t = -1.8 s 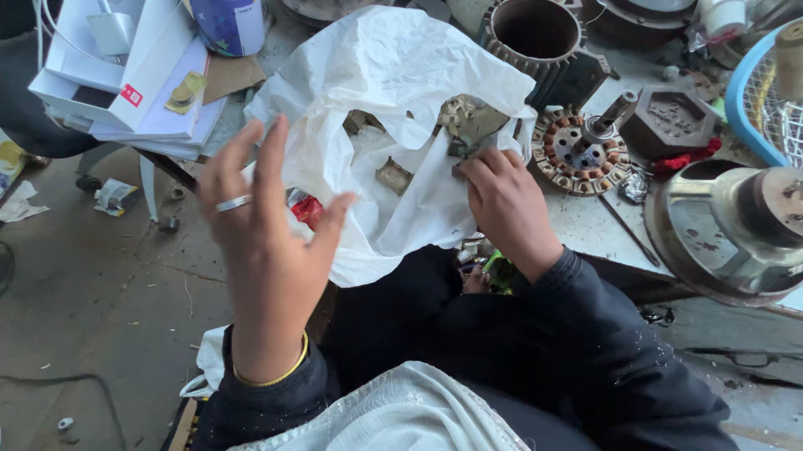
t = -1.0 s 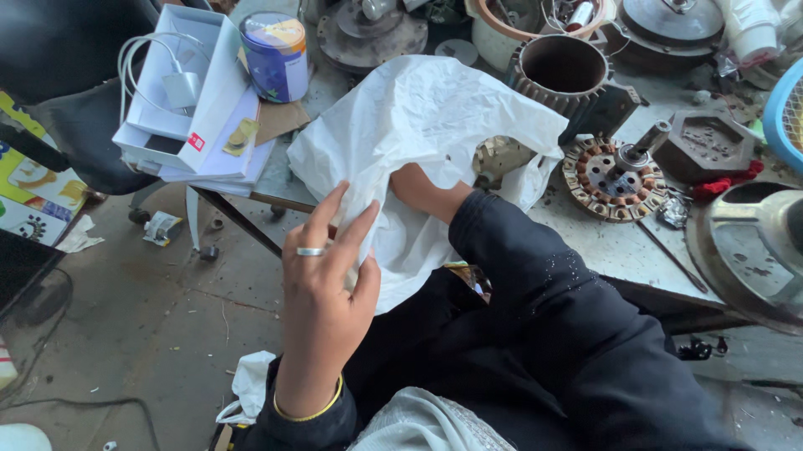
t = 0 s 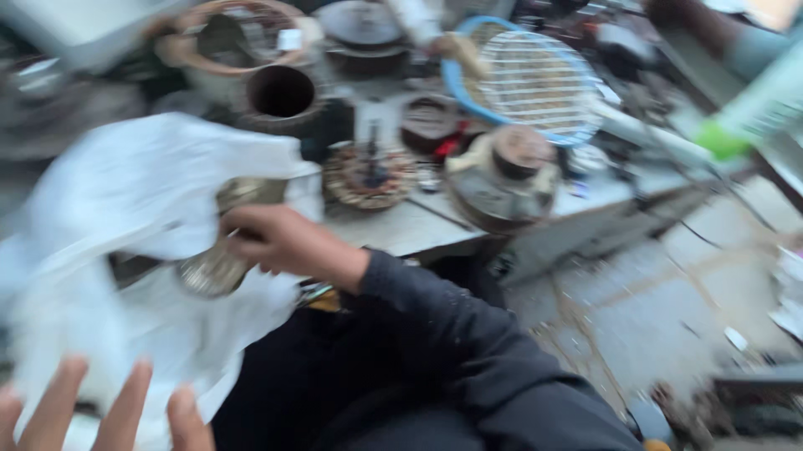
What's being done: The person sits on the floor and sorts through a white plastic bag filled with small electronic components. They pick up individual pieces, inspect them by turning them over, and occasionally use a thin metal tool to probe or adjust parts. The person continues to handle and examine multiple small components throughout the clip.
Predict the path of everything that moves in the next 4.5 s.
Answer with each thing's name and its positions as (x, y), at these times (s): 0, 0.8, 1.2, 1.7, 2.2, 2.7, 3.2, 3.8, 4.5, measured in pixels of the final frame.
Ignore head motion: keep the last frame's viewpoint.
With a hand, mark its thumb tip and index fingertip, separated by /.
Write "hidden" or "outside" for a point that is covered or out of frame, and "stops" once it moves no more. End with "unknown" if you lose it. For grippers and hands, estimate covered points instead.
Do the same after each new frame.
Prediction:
white plastic bag of metal parts: (151, 257) (151, 257) (147, 248) (148, 243) (147, 248) (100, 261) (114, 212) (146, 216) (162, 231)
round flat metal plate: (213, 269) (237, 312) (205, 242) hidden hidden hidden hidden hidden hidden
left hand: (184, 392)/(149, 364) (236, 365)/(199, 324) (151, 371)/(70, 353) outside (56, 353)/outside outside outside outside outside
right hand: (237, 246)/(228, 235) (267, 303)/(244, 275) (218, 238)/(221, 220) (131, 279)/(81, 255) (100, 283)/(66, 274) (128, 325)/(105, 295) (92, 145)/(77, 110) (110, 287)/(40, 253) (197, 214)/(226, 193)

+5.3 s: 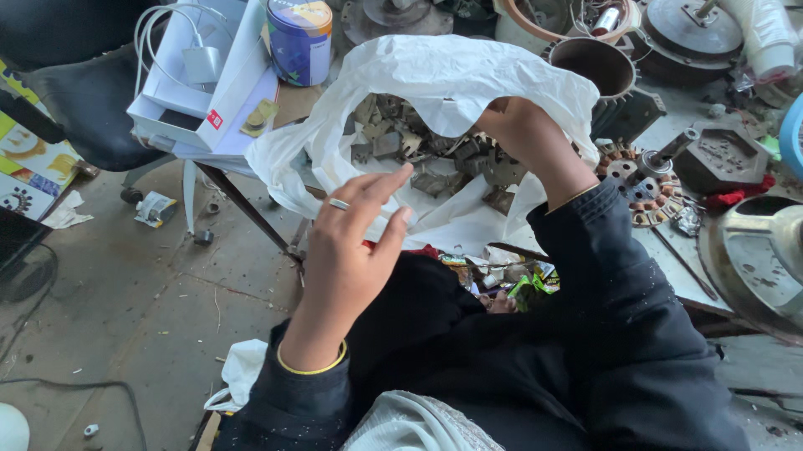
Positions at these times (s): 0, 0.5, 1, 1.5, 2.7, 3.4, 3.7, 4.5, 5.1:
white plastic bag of metal parts: (427, 140) (432, 142) (416, 123) (453, 180) stops
small shiny metal component: (686, 219) (686, 219) (686, 219) (682, 210) (574, 326) (571, 333) (569, 344) (541, 349) (528, 342)
left hand: (406, 211)/(407, 167) (442, 215)/(451, 184) (423, 174)/(435, 151) (468, 225)/(471, 194) (563, 328)/(558, 314) (555, 343)/(560, 316) (553, 335)/(556, 322) (540, 334)/(543, 328) (528, 327)/(529, 322)
right hand: (478, 119)/(481, 125) (465, 144)/(468, 130) (602, 222)/(601, 207) (702, 204)/(693, 194) (597, 348)/(600, 309) (598, 340)/(591, 319) (602, 343)/(583, 336) (562, 347)/(547, 343) (548, 340)/(521, 331)

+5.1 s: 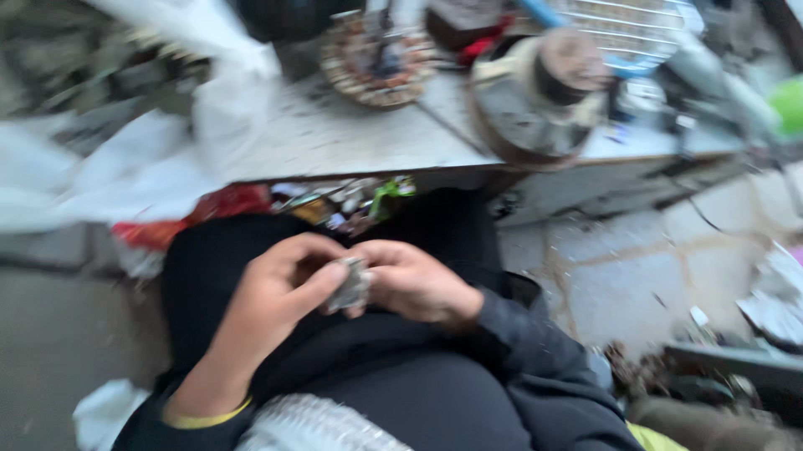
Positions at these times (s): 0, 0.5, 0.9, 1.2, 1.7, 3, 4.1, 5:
small shiny metal component: (348, 284) (349, 276) (357, 284) (351, 286) (337, 294) (372, 257) (372, 277) (372, 282)
left hand: (340, 270)/(346, 261) (332, 266)/(341, 253) (349, 280)/(356, 258) (347, 283)/(352, 267) (335, 290)/(341, 273) (363, 276)/(366, 251) (360, 284)/(369, 254) (361, 286)/(374, 261)
right hand: (368, 272)/(343, 273) (378, 263)/(364, 248) (381, 277)/(372, 269) (372, 278)/(371, 271) (373, 292)/(370, 289) (381, 264)/(378, 255) (396, 263)/(386, 258) (398, 262)/(389, 259)

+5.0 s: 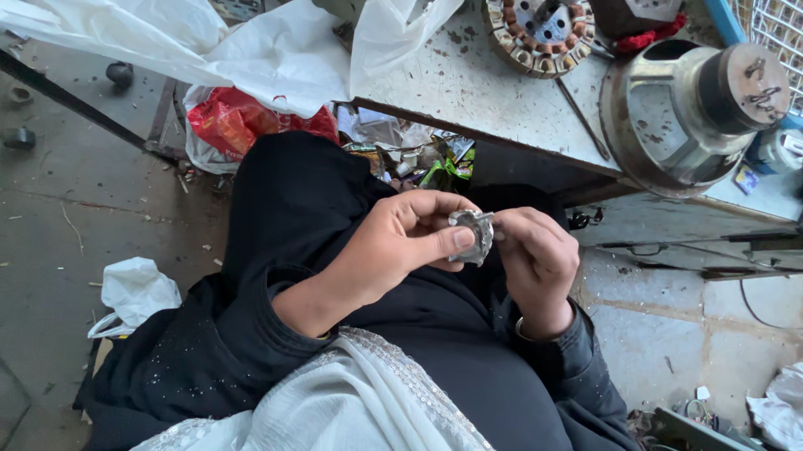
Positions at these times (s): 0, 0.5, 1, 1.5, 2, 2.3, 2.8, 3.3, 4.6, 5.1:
small shiny metal component: (470, 236) (465, 249) (456, 249) (472, 251) (475, 255) (479, 256) (503, 293) (501, 297) (473, 245) (471, 242)
left hand: (464, 234)/(479, 216) (458, 230)/(483, 231) (447, 221)/(467, 227) (467, 243)/(479, 230) (475, 258)/(485, 236) (476, 261)/(487, 239) (479, 313)/(494, 311) (481, 304)/(492, 311) (470, 242)/(481, 225) (468, 239)/(477, 224)
right hand: (499, 225)/(495, 218) (496, 248)/(500, 239) (474, 263)/(482, 261) (505, 244)/(504, 236) (489, 255)/(489, 239) (490, 257)/(486, 246) (524, 289)/(527, 283) (526, 315)/(538, 315) (500, 237)/(495, 227) (489, 244)/(478, 223)

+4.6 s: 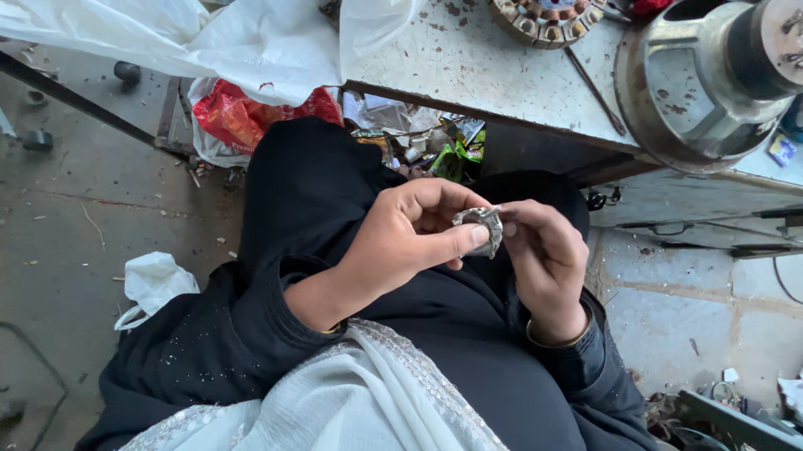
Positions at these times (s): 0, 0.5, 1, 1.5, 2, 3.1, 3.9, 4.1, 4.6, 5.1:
small shiny metal component: (479, 232) (478, 229) (469, 203) (468, 192) (449, 164) stops
thin metal rod tool: (595, 91) (595, 91) (595, 91) (585, 99) (582, 141) (481, 198) (480, 198) (479, 197) (476, 199) (471, 199)
left hand: (475, 230)/(487, 210) (473, 226)/(483, 210) (462, 204)/(467, 186) (459, 191)/(472, 181) (445, 171)/(454, 161) (452, 179)/(439, 175) stops
right hand: (508, 223)/(503, 212) (497, 231)/(485, 209) (522, 171)/(520, 149) (597, 129)/(600, 112) (586, 182)/(581, 163) (496, 231)/(485, 191) (496, 233)/(489, 192) (489, 228)/(487, 185) (489, 230)/(487, 192) (490, 230)/(476, 185)

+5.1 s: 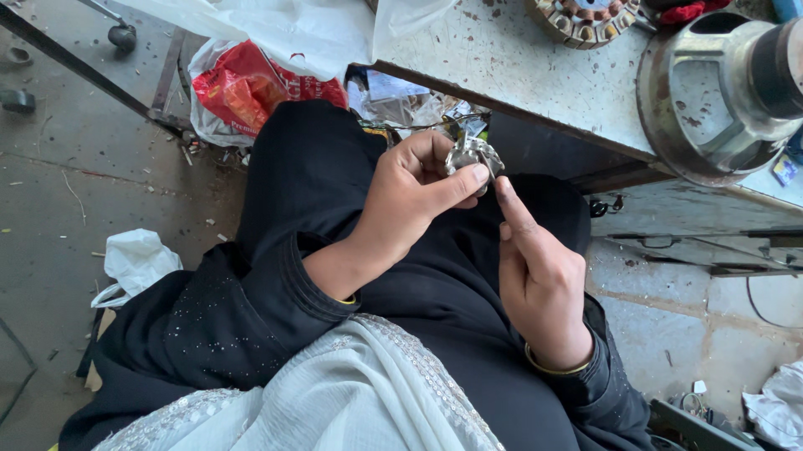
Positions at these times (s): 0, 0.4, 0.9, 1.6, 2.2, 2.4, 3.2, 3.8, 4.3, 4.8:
small shiny metal component: (474, 160) (473, 154) (486, 162) (464, 165) (450, 172) (455, 152) (515, 226) (499, 216) (503, 225) (499, 219)
thin metal rod tool: (499, 195) (493, 188) (499, 205) (494, 200) (488, 216) (506, 222) (616, 84) (623, 91) stops
left hand: (478, 170)/(469, 169) (476, 168)/(468, 169) (487, 183)/(471, 179) (466, 178)/(461, 166) (437, 186)/(439, 169) (460, 172)/(449, 160) (507, 241)/(521, 214) (495, 220)/(504, 194) (499, 227)/(515, 203) (491, 225)/(500, 206)
right hand: (510, 229)/(503, 182) (499, 226)/(501, 180) (500, 231)/(505, 190) (508, 218)/(482, 195) (508, 229)/(473, 213) (520, 253)/(498, 214) (621, 90)/(621, 76) (516, 236)/(507, 220) (545, 216)/(540, 210) (542, 243)/(545, 221)

